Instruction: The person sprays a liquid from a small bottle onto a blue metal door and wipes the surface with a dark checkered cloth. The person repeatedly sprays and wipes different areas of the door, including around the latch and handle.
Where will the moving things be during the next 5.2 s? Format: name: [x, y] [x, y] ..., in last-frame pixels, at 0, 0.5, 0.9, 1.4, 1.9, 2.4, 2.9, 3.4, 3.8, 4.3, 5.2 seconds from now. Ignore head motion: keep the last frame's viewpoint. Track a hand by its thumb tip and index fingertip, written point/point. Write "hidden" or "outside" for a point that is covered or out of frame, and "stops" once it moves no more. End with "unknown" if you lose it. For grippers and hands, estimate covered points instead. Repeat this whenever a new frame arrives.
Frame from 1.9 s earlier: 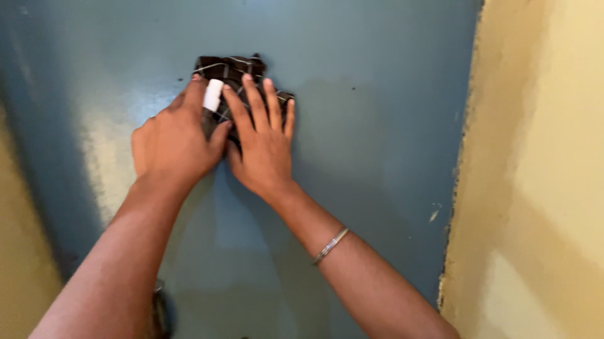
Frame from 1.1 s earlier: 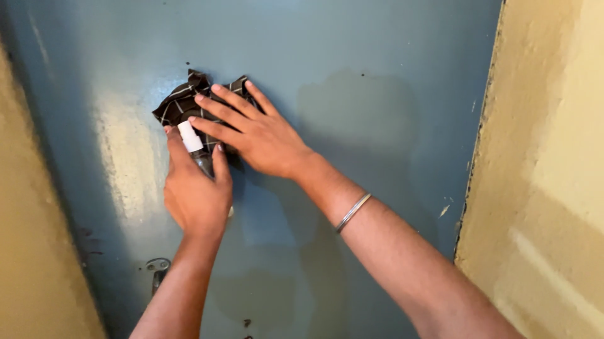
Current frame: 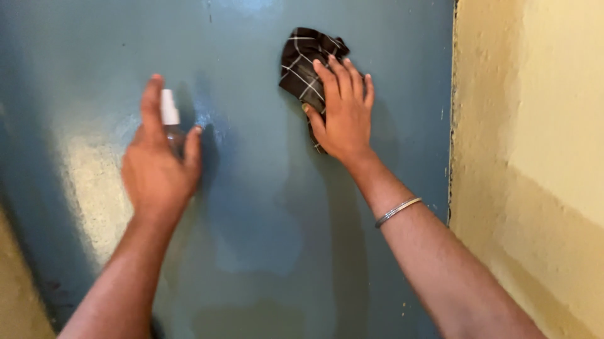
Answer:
small clear spray bottle with white nozzle: [175, 139] [151, 166] [149, 165] [140, 167] [133, 171] [138, 171] [125, 178] [130, 179] stops
dark checkered cloth: [315, 81] [293, 120] [251, 180] [231, 198] [205, 65] [166, 65] [200, 160] [338, 70] [285, 65] [203, 143] [353, 107]
left hand: [194, 130]/[148, 75] [168, 155]/[133, 117] [165, 151]/[127, 116] [161, 146]/[116, 113] [151, 148]/[107, 120] [160, 148]/[111, 118] [143, 157]/[91, 121] [149, 160]/[100, 125] [161, 162]/[106, 125] [146, 155]/[99, 128] [157, 161]/[104, 123]
right hand: [308, 108]/[319, 61] [274, 153]/[293, 112] [241, 223]/[230, 186] [234, 240]/[209, 213] [213, 99]/[179, 59] [167, 111]/[132, 70] [225, 188]/[186, 181] [320, 91]/[321, 48] [253, 93]/[273, 44] [218, 169]/[183, 145] [323, 115]/[360, 83]

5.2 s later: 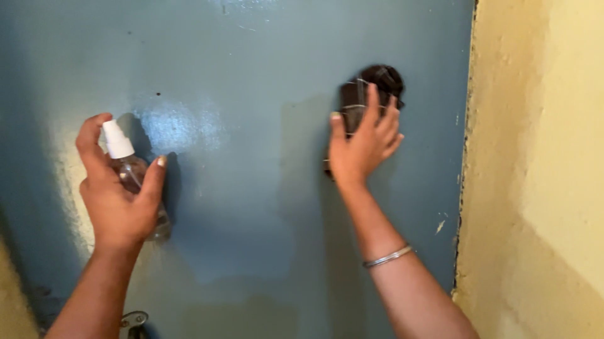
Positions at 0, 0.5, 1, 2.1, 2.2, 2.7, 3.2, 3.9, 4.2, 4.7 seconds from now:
dark checkered cloth: [365, 111] [182, 125] [315, 84] [224, 23] [155, 42] [286, 41] [380, 56] [370, 78] [297, 54] [201, 133]
left hand: [159, 161]/[104, 119] [155, 166]/[103, 120] [151, 166]/[96, 122] [154, 168]/[101, 122] [155, 166]/[97, 119] [149, 171]/[97, 122] [147, 172]/[94, 122] stops
right hand: [332, 118]/[373, 86] [184, 163]/[151, 120] [301, 103]/[307, 54] [184, 38]/outside [136, 86]/[116, 27] [266, 58]/[262, 6] [363, 55]/[380, 18] [344, 74]/[381, 44] [266, 62]/[297, 16] [203, 168]/[170, 131]

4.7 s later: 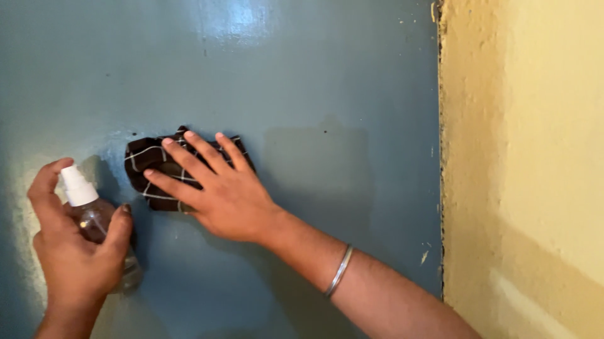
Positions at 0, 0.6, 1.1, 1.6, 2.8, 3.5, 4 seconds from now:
dark checkered cloth: [179, 171] [306, 127] [321, 132] [316, 132] [208, 169] [230, 132] [187, 213]
left hand: [123, 211]/[60, 166] [120, 210]/[57, 166] [121, 210]/[60, 166] [121, 208]/[61, 163] [122, 208]/[59, 167] [126, 211]/[66, 167] [125, 204]/[75, 157]
right hand: [181, 207]/[146, 172] [295, 139]/[300, 96] [308, 141]/[320, 100] [286, 139]/[319, 97] [207, 204]/[181, 163] [213, 152]/[203, 105] [185, 253]/[148, 235]

